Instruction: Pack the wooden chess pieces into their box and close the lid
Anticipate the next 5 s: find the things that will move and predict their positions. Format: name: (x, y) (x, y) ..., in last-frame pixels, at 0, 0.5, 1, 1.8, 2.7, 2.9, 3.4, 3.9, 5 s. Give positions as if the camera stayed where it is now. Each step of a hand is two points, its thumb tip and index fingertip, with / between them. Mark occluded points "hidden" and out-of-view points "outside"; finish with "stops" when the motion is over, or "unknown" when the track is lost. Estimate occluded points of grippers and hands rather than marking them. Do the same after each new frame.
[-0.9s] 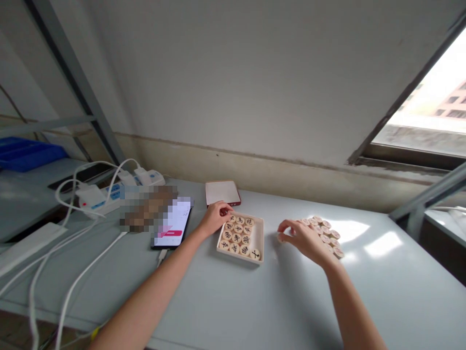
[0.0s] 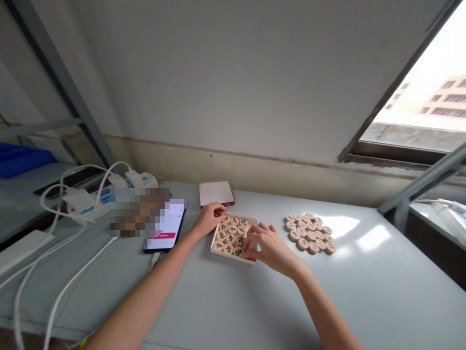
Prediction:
round wooden chess piece: (249, 254) (275, 241) (296, 239) hidden hidden hidden hidden hidden hidden
round wooden chess piece: (243, 223) (243, 223) (243, 223) (243, 222) (282, 222) (288, 224) stops
round wooden chess piece: (241, 230) (241, 230) (241, 230) (241, 230) (241, 230) (241, 230) (241, 230) (242, 231) (312, 218)
right hand: (243, 254)/(246, 250) (268, 240)/(270, 238) (291, 235)/(288, 230) (244, 225)/(238, 219) (286, 218)/(289, 221) (282, 219)/(284, 217) (248, 241)/(242, 232) (245, 235)/(241, 230) (318, 215)/(308, 213)

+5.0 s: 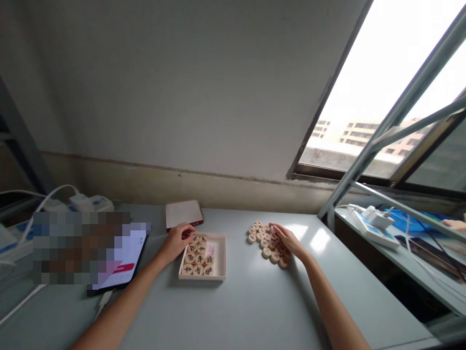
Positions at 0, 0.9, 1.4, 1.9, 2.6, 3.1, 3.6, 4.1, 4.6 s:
round wooden chess piece: (209, 261) (209, 261) (209, 261) (210, 261) (257, 249) (258, 251) (248, 255) (250, 254) (253, 252)
right hand: (275, 226)/(269, 225) (259, 228)/(253, 221) (257, 232)/(248, 228) (207, 263)/(207, 259) (259, 249)/(254, 246) (257, 248)/(256, 248) (247, 257)/(243, 252) (251, 254)/(253, 255) (257, 251)/(252, 245)

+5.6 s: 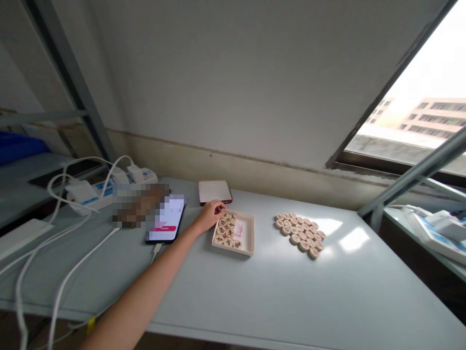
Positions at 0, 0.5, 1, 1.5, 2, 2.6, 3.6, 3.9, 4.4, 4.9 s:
round wooden chess piece: (237, 244) (237, 244) (237, 244) (237, 242) (284, 244) hidden hidden hidden hidden hidden
round wooden chess piece: (232, 218) (232, 218) (232, 218) (232, 218) (232, 218) (232, 218) (232, 218) (232, 221) (272, 222) hidden

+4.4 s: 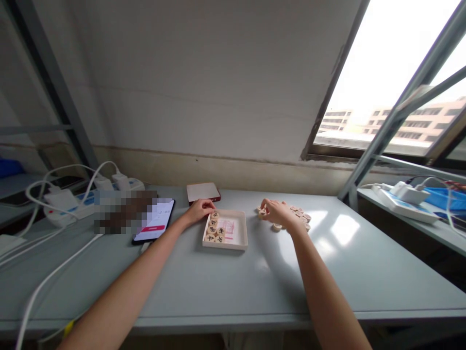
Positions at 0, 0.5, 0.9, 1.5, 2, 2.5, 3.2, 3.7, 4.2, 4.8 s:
round wooden chess piece: (221, 220) (221, 220) (221, 220) (221, 220) (240, 219) (272, 215) hidden hidden hidden hidden
round wooden chess piece: (221, 231) (221, 231) (221, 229) (263, 212) hidden hidden hidden hidden hidden hidden
round wooden chess piece: (219, 238) (219, 238) (219, 238) (219, 238) (219, 238) (219, 238) (219, 238) (214, 238) (268, 223) (278, 224)
right hand: (262, 215)/(261, 211) (239, 219)/(228, 218) (226, 235)/(219, 228) (255, 220)/(252, 213) (237, 223)/(235, 218) (270, 224)/(263, 217) (228, 236)/(223, 228) (218, 243)/(215, 236) (267, 226)/(264, 219) (277, 225)/(277, 216)

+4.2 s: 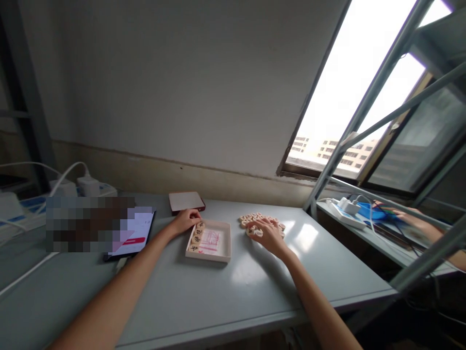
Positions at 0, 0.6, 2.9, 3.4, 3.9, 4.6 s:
round wooden chess piece: (199, 227) (199, 227) (191, 223) (196, 221) (202, 218) (278, 240)
right hand: (250, 235)/(247, 229) (259, 234)/(259, 225) (199, 230)/(195, 226) unknown

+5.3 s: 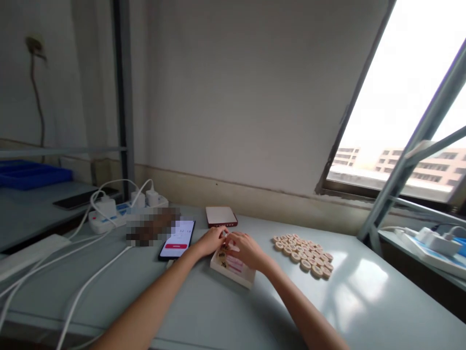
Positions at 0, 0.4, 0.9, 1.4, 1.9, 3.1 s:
round wooden chess piece: (226, 244) (227, 246) (265, 245) (272, 243) (272, 243) hidden
round wooden chess piece: (224, 253) (224, 253) (224, 253) (224, 253) (226, 256) (275, 244)
right hand: (225, 250)/(224, 243) (230, 254)/(225, 244) (265, 243)/(264, 241) (234, 258)/(227, 252) (227, 261)/(225, 250) (271, 240)/(268, 239)

